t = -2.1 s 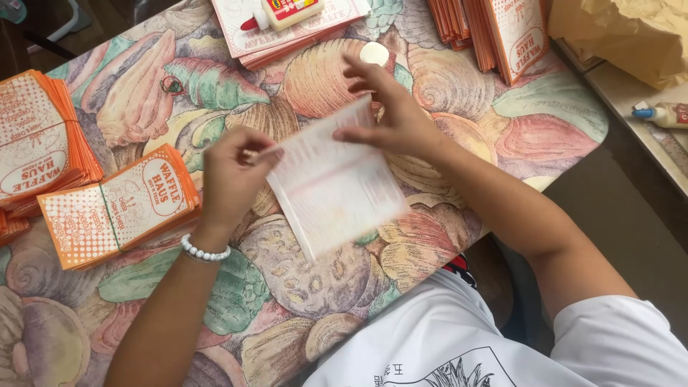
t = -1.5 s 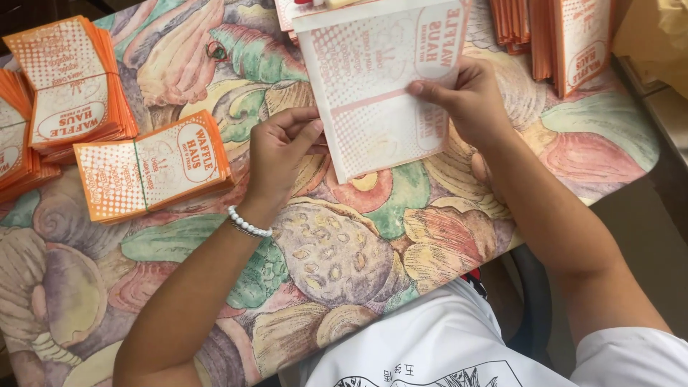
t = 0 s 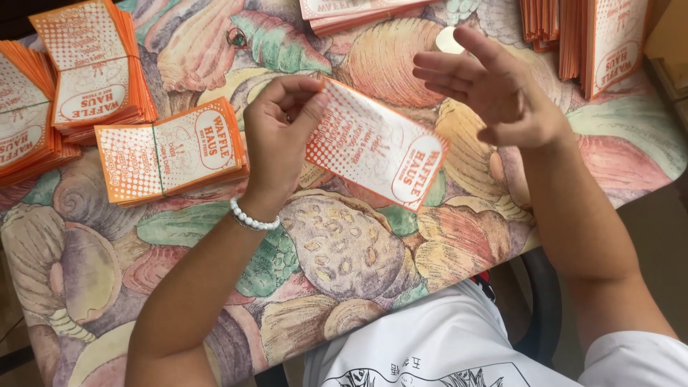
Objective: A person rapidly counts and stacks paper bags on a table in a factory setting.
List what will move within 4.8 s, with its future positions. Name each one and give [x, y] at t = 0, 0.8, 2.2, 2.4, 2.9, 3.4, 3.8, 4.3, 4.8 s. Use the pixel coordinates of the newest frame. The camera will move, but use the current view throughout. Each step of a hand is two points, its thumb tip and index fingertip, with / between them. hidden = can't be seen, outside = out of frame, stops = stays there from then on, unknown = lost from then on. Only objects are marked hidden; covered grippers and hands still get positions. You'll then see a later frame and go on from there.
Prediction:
orange and white paper bag: [374, 143] [394, 146] [358, 166] [375, 156] [379, 161] [392, 177] [382, 149] [345, 123] [387, 142]
left hand: [326, 97]/[322, 87] [364, 133]/[363, 113] [347, 130]/[349, 122] [343, 130]/[344, 121] [345, 125]/[342, 114] [355, 133]/[354, 123] [333, 109]/[329, 101] [302, 109]/[304, 123] [357, 187]/[354, 149]
right hand: [479, 140]/[460, 34] [394, 135]/[398, 101] [403, 166]/[416, 151] [424, 132]/[424, 104] [431, 129]/[439, 115] [451, 123]/[463, 114] [358, 139]/[373, 109] [350, 143]/[357, 143] [381, 186]/[382, 183]

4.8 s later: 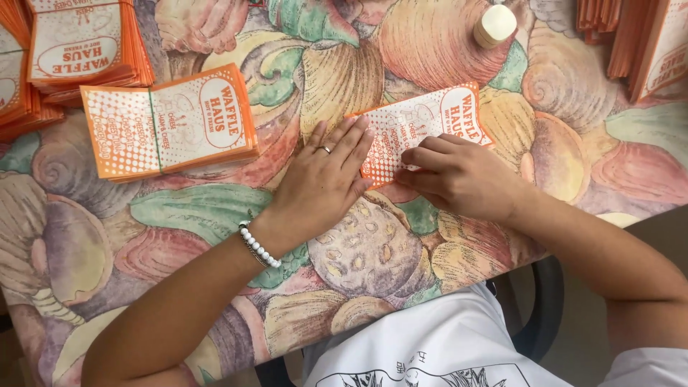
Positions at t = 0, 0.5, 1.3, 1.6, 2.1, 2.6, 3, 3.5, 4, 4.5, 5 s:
left hand: [375, 179]/[374, 136] [369, 182]/[371, 133] [371, 183]/[374, 132] [374, 182]/[373, 132] [377, 190]/[395, 142] [370, 184]/[378, 135] [373, 183]/[379, 133] [376, 188]/[381, 133] [374, 189]/[381, 135] [373, 188]/[388, 141] [377, 187]/[404, 145]
right hand: [403, 181]/[403, 177] [418, 176]/[411, 177] [420, 146]/[404, 121] [404, 113]/[390, 104] [444, 172]/[429, 151] [471, 167]/[457, 159] [389, 136]/[368, 101] [457, 166]/[434, 145] [457, 134]/[435, 111] [473, 107]/[448, 83] [463, 191]/[434, 170]

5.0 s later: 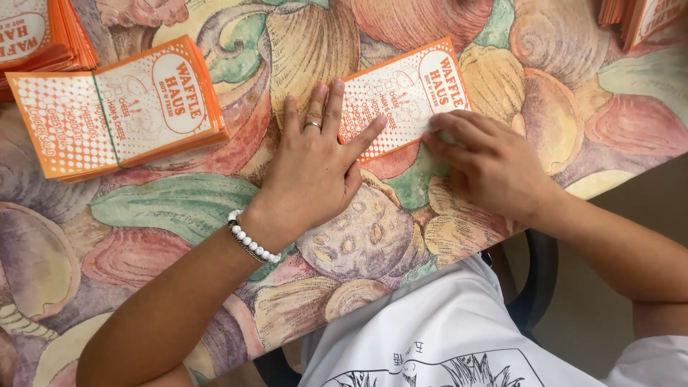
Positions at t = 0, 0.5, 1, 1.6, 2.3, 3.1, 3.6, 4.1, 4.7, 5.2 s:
orange and white paper bag: [400, 101] [400, 101] [402, 103] [425, 95] [345, 80] [412, 110] [395, 63] stops
orange and white paper bag: hidden hidden hidden hidden hidden hidden outside outside [406, 90] [406, 73]
left hand: [361, 164]/[387, 116] [363, 165]/[386, 116] [377, 172]/[381, 118] [353, 95]/[349, 101] [298, 55]/[292, 46] [276, 49]/[298, 31] [377, 142]/[377, 77] [362, 129]/[353, 35] [340, 78]/[341, 77] [319, 74]/[317, 64]
right hand: [453, 161]/[421, 141] [444, 89]/[399, 54] [458, 50]/[434, 51] [461, 86]/[453, 34] [526, 12]/outside [443, 77]/[425, 62] [605, 6]/outside outside/[682, 13] [459, 85]/outside [463, 59]/[462, 30]

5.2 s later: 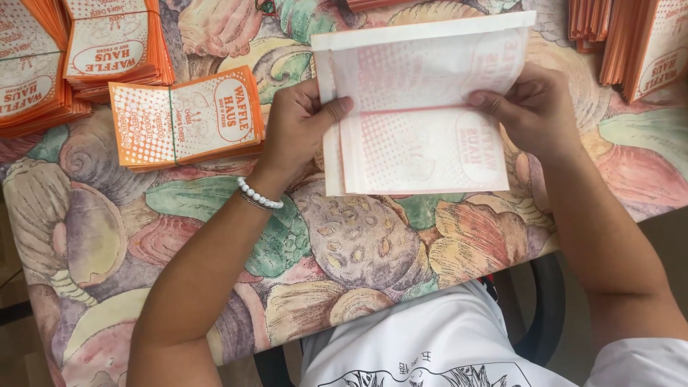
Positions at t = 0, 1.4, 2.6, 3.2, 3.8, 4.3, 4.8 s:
orange and white paper bag: hidden [390, 81] [449, 154] [458, 168] [426, 134] [430, 129] [430, 129]
orange and white paper bag: hidden hidden hidden hidden hidden [584, 50] [445, 118]
left hand: [351, 104]/[351, 97] [331, 84]/[327, 87] [387, 164]/[410, 150] [434, 223]/[449, 149] [412, 185]/[413, 113] [413, 140]/[403, 72] [384, 104]/[390, 95]
right hand: [474, 102]/[475, 79] [539, 98]/[546, 19] [625, 34]/[662, 30] [681, 40]/[676, 55] unknown

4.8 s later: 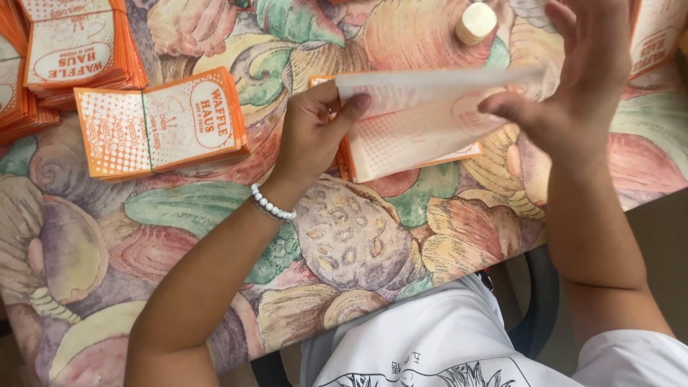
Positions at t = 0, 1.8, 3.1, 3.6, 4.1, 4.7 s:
orange and white paper bag: [430, 116] hidden [411, 180] [411, 180] [411, 180] hidden
orange and white paper bag: hidden [405, 127] [417, 139] [411, 131] [405, 129] [405, 129]
left hand: [367, 102]/[374, 91] [338, 111]/[367, 90] [354, 118]/[370, 118] [370, 114]/[387, 90] [403, 171]/[403, 115] [395, 138]/[395, 67]

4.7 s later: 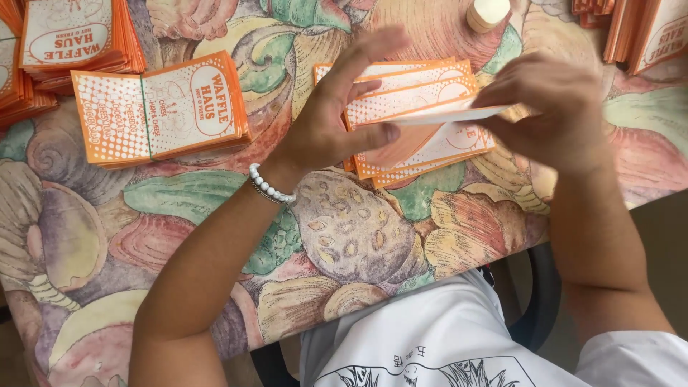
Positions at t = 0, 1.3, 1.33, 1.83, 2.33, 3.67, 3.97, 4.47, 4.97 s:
orange and white paper bag: [430, 127] [435, 141] [433, 141] [420, 179] [420, 179] hidden hidden hidden hidden
orange and white paper bag: hidden [282, 25] [292, 27] [454, 92] [339, 65] [432, 166] stops
orange and white paper bag: hidden hidden hidden hidden hidden [642, 18] [421, 126] [431, 82] [462, 70]
left hand: [403, 128]/[405, 53] [215, 7]/[219, 9] [222, 7]/[225, 18] [374, 87]/[385, 79] [288, 21]/[292, 27] [370, 86]/[381, 71] [390, 131]/[405, 114] [368, 78]/[367, 73] [267, 10]/[257, 40]
right hand: [460, 113]/[479, 105] [478, 87]/[455, 91] [482, 88]/[454, 90] [485, 66]/outside [504, 60]/[516, 55] outside [460, 107]/[460, 109] [480, 74]/[519, 13] [511, 69]/[529, 62]

